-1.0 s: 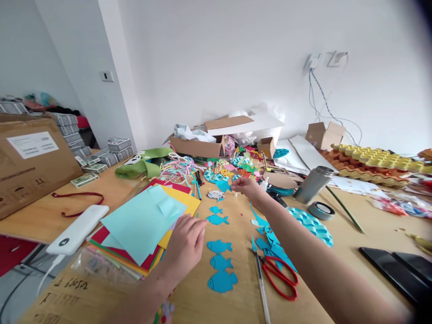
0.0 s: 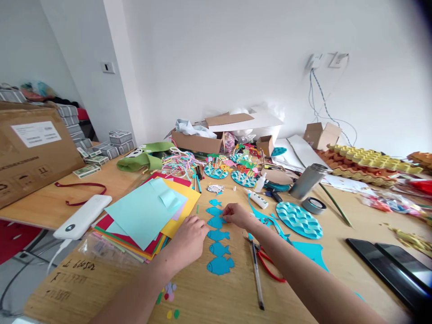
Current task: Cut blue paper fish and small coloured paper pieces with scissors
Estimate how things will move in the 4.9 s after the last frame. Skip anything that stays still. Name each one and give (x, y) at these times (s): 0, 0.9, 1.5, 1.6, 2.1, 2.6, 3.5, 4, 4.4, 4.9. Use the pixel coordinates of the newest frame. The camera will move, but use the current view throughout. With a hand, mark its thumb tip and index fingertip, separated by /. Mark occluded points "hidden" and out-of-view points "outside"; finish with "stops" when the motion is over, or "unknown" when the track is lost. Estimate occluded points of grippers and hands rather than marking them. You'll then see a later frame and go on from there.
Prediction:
red-handled scissors: (264, 258) (264, 258) (264, 258) (264, 258) (267, 253) (268, 256) (306, 268) (326, 282) (330, 286) (330, 286)
clear ballpoint pen: (257, 274) (257, 274) (257, 274) (257, 274) (257, 274) (257, 274) (257, 274) (257, 274) (257, 274) (283, 276)
left hand: (198, 237)/(214, 235) (204, 238)/(215, 229) (203, 238)/(214, 231) (203, 237)/(215, 231) (212, 240)/(220, 235) (212, 241)/(221, 237) stops

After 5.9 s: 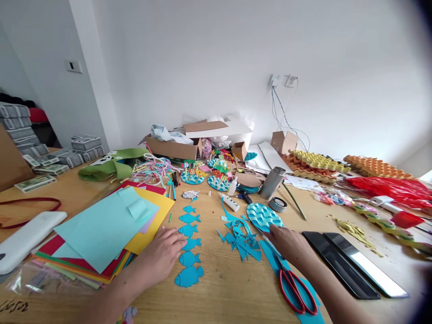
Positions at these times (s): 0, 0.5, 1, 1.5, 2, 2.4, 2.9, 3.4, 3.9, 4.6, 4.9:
pile of coloured paper dots: (129, 315) (129, 315) (129, 315) (129, 315) (129, 315) (131, 296) (138, 292) (138, 295) (138, 292) (141, 298) (141, 300)
left hand: (177, 251)/(190, 245) (166, 229)/(179, 220) (155, 215)/(165, 204) (132, 204)/(136, 190) (101, 323)/(128, 292) outside/(137, 308) outside/(153, 309) outside/(144, 306) outside/(154, 315) outside/(150, 317) outside/(144, 303)
right hand: (265, 231)/(271, 239) (226, 231)/(227, 237) (197, 245)/(193, 239) (199, 244)/(195, 239) (200, 244)/(196, 240) (199, 247)/(195, 243) (199, 249)/(194, 246) stops

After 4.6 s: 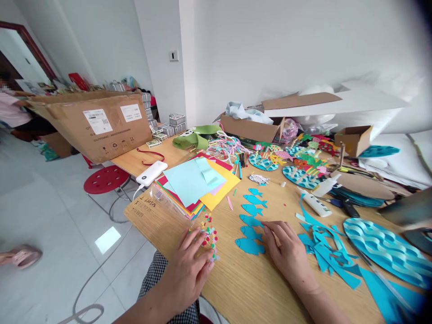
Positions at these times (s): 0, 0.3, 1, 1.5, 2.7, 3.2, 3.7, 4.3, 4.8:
small green paper strip: (190, 237) (190, 237) (190, 237) (190, 237) (190, 237) (188, 238) (173, 237) (170, 234) (170, 234)
left hand: (209, 263)/(216, 252) (208, 261)/(213, 240) (204, 251)/(212, 244) (202, 253)/(209, 254) (184, 221)/(195, 214) (177, 253)/(194, 253) (163, 257)/(178, 245) (195, 260)/(202, 243) (207, 265)/(217, 248)

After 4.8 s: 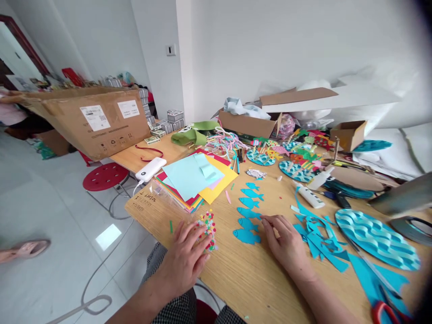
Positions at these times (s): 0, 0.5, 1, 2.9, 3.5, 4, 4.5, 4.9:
red-handled scissors: (383, 309) (383, 309) (383, 309) (315, 281) (281, 200) (269, 210) (273, 212) (275, 212)
left hand: (206, 255)/(215, 238) (214, 262)/(223, 245) (216, 273)/(224, 244) (196, 225)/(201, 212) (202, 220)/(207, 225) (204, 226)/(208, 234) (200, 236)/(203, 246) (195, 253)/(202, 253)
right hand: (263, 222)/(259, 222) (264, 221)/(259, 220) (263, 221)/(259, 221) (321, 289)/(317, 276) (278, 200)/(277, 199) (266, 210)/(269, 207) (269, 209)/(272, 206) (271, 210)/(274, 206)

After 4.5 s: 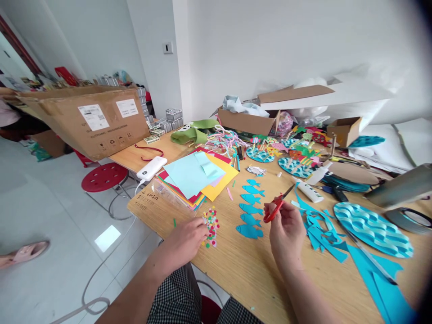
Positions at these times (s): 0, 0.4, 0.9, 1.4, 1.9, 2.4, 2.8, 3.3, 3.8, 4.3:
red-handled scissors: (277, 206) (278, 206) (276, 205) (275, 208) (267, 212) (272, 220) (276, 223) (276, 226) (276, 225) (271, 229)
tiny coloured paper piece: hidden hidden (202, 249) (201, 264) (225, 227) (250, 216) (258, 221) (258, 222) (257, 224) (251, 225)
left hand: (205, 232)/(208, 242) (200, 248)/(207, 249) (200, 274)/(207, 251) (196, 271)/(204, 270) (227, 228)/(225, 236) (247, 216)/(254, 218) (251, 225)/(261, 225) (248, 227)/(261, 225) (255, 222)/(255, 226) (250, 225)/(250, 231)
right hand: (272, 204)/(274, 201) (274, 204)/(276, 201) (271, 204)/(274, 202) (270, 204)/(271, 202) (256, 208)/(262, 208) (264, 214)/(259, 216) (261, 220)/(263, 220) (259, 223)/(263, 221) (256, 223)/(263, 220) (254, 221)/(260, 222)

